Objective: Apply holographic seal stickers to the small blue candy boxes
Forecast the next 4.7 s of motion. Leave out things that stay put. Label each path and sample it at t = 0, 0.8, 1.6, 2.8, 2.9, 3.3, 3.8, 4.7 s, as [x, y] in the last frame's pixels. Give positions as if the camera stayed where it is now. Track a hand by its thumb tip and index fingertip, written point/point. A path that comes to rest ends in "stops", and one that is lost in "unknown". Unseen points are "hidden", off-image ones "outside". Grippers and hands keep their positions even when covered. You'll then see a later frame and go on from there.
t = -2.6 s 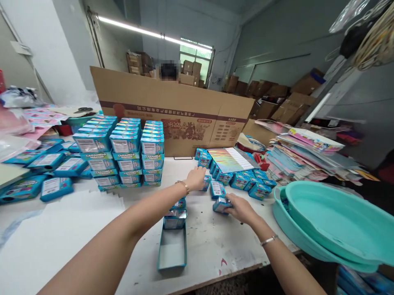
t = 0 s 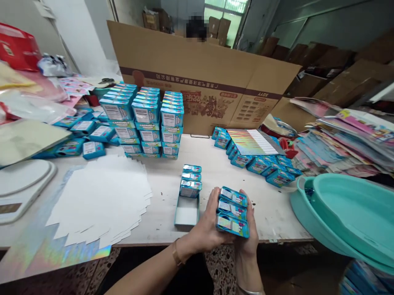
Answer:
blue display tray of candy boxes: [188, 199] [188, 199] [189, 199] [118, 83] [114, 79] stops
bunch of three blue candy boxes: [233, 212] [191, 205] [189, 207] [107, 79] hidden hidden hidden hidden
holographic sticker sheet: [253, 142] [253, 142] [253, 142] [253, 142] [253, 142] [253, 142] [253, 140] [182, 219]
left hand: [235, 243]/[215, 188] [193, 225]/[180, 187] [194, 234]/[172, 190] [113, 90]/[108, 76] [114, 126]/[91, 111] [199, 184]/[197, 176] [224, 173]/[217, 173] [181, 190]/[182, 208]
right hand: [246, 206]/[240, 192] [203, 197]/[198, 188] [207, 195]/[205, 182] unknown

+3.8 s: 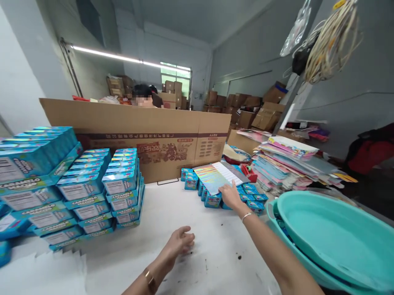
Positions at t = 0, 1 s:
holographic sticker sheet: [218, 176] outside
left hand: [195, 231]/[191, 229] outside
right hand: [224, 192]/[217, 192] outside

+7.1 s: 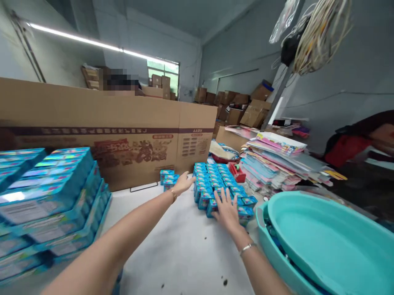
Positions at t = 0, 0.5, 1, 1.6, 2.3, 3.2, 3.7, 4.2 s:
long row of blue candy boxes: [203, 184] [203, 190] [197, 205] [194, 262] [189, 253] [202, 251] [193, 267] [191, 290]
left hand: [199, 177]/[192, 172] [208, 165]/[204, 164] [212, 173]/[206, 177] [232, 230]/[227, 219] [148, 268]/[131, 268] [145, 241]/[150, 236] [165, 206]/[165, 204] [170, 202]/[174, 204]
right hand: [216, 212]/[214, 192] [213, 213]/[206, 192] [193, 237]/[193, 211] outside/[158, 287] [228, 232]/[223, 220] [243, 217]/[223, 223] outside/[222, 275] outside

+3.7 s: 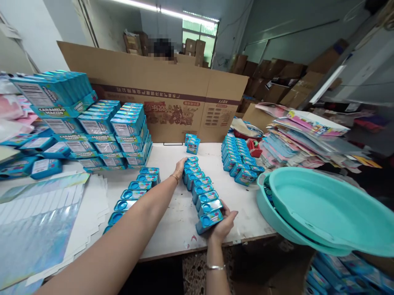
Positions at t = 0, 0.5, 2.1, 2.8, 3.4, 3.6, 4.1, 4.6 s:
short row of blue candy boxes: [132, 195] [132, 195] [149, 196] [146, 197] stops
bunch of three blue candy boxes: [192, 143] [192, 143] [183, 141] [101, 294] [123, 291] [136, 270] [131, 250] [132, 248]
left hand: [187, 156]/[187, 156] [191, 151]/[193, 154] [148, 228]/[135, 197] outside/[124, 262] [120, 261]/[142, 285] [139, 243]/[147, 270] [109, 255]/[127, 262] [124, 278]/[124, 228]
right hand: [235, 210]/[219, 201] [229, 224]/[218, 213] [185, 147]/[182, 130] outside/[144, 232] outside/[152, 272] [120, 293]/[154, 264] [123, 278]/[153, 252] [121, 278]/[152, 236]

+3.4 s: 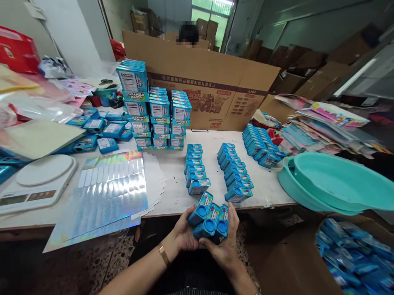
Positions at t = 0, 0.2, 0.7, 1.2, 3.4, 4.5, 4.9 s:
holographic sticker sheet: [108, 193] [108, 193] [108, 193] [108, 193] [120, 190] [125, 194] [137, 224]
bunch of three blue candy boxes: [210, 219] [210, 211] [202, 201] [201, 201] [204, 194] stops
left hand: [197, 206]/[214, 221] [200, 199]/[211, 215] [188, 202]/[197, 209] [205, 214]/[186, 189] [106, 199]/[80, 193] [59, 192]/[71, 178] [59, 265]/[62, 230]
right hand: [203, 236]/[230, 208] [204, 223]/[226, 206] [199, 217]/[218, 201] [196, 217]/[208, 195] [182, 225]/[182, 209] [141, 159]/[148, 153] [175, 218]/[177, 196]

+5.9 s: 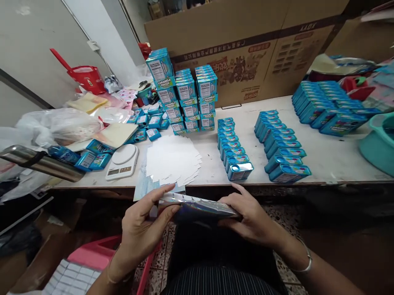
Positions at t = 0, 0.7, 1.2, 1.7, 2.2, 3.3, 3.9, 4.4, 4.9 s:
holographic sticker sheet: [198, 209] [204, 195] [217, 199] [216, 202] [213, 206] [212, 206] [215, 207] [216, 207] [220, 205]
left hand: [173, 205]/[171, 187] [199, 184]/[197, 184] [212, 176]/[209, 189] [209, 180]/[213, 177] [215, 183]/[210, 185] [209, 187]/[203, 187] [207, 189]/[202, 186] [207, 190]/[203, 186] [209, 191]/[207, 186]
right hand: [218, 221]/[216, 207] [212, 198]/[204, 188] [216, 186]/[206, 175] [218, 186]/[207, 173] [213, 183]/[208, 180] [214, 193]/[204, 182] [216, 193]/[211, 182] [218, 194]/[212, 187] [220, 195]/[214, 189]

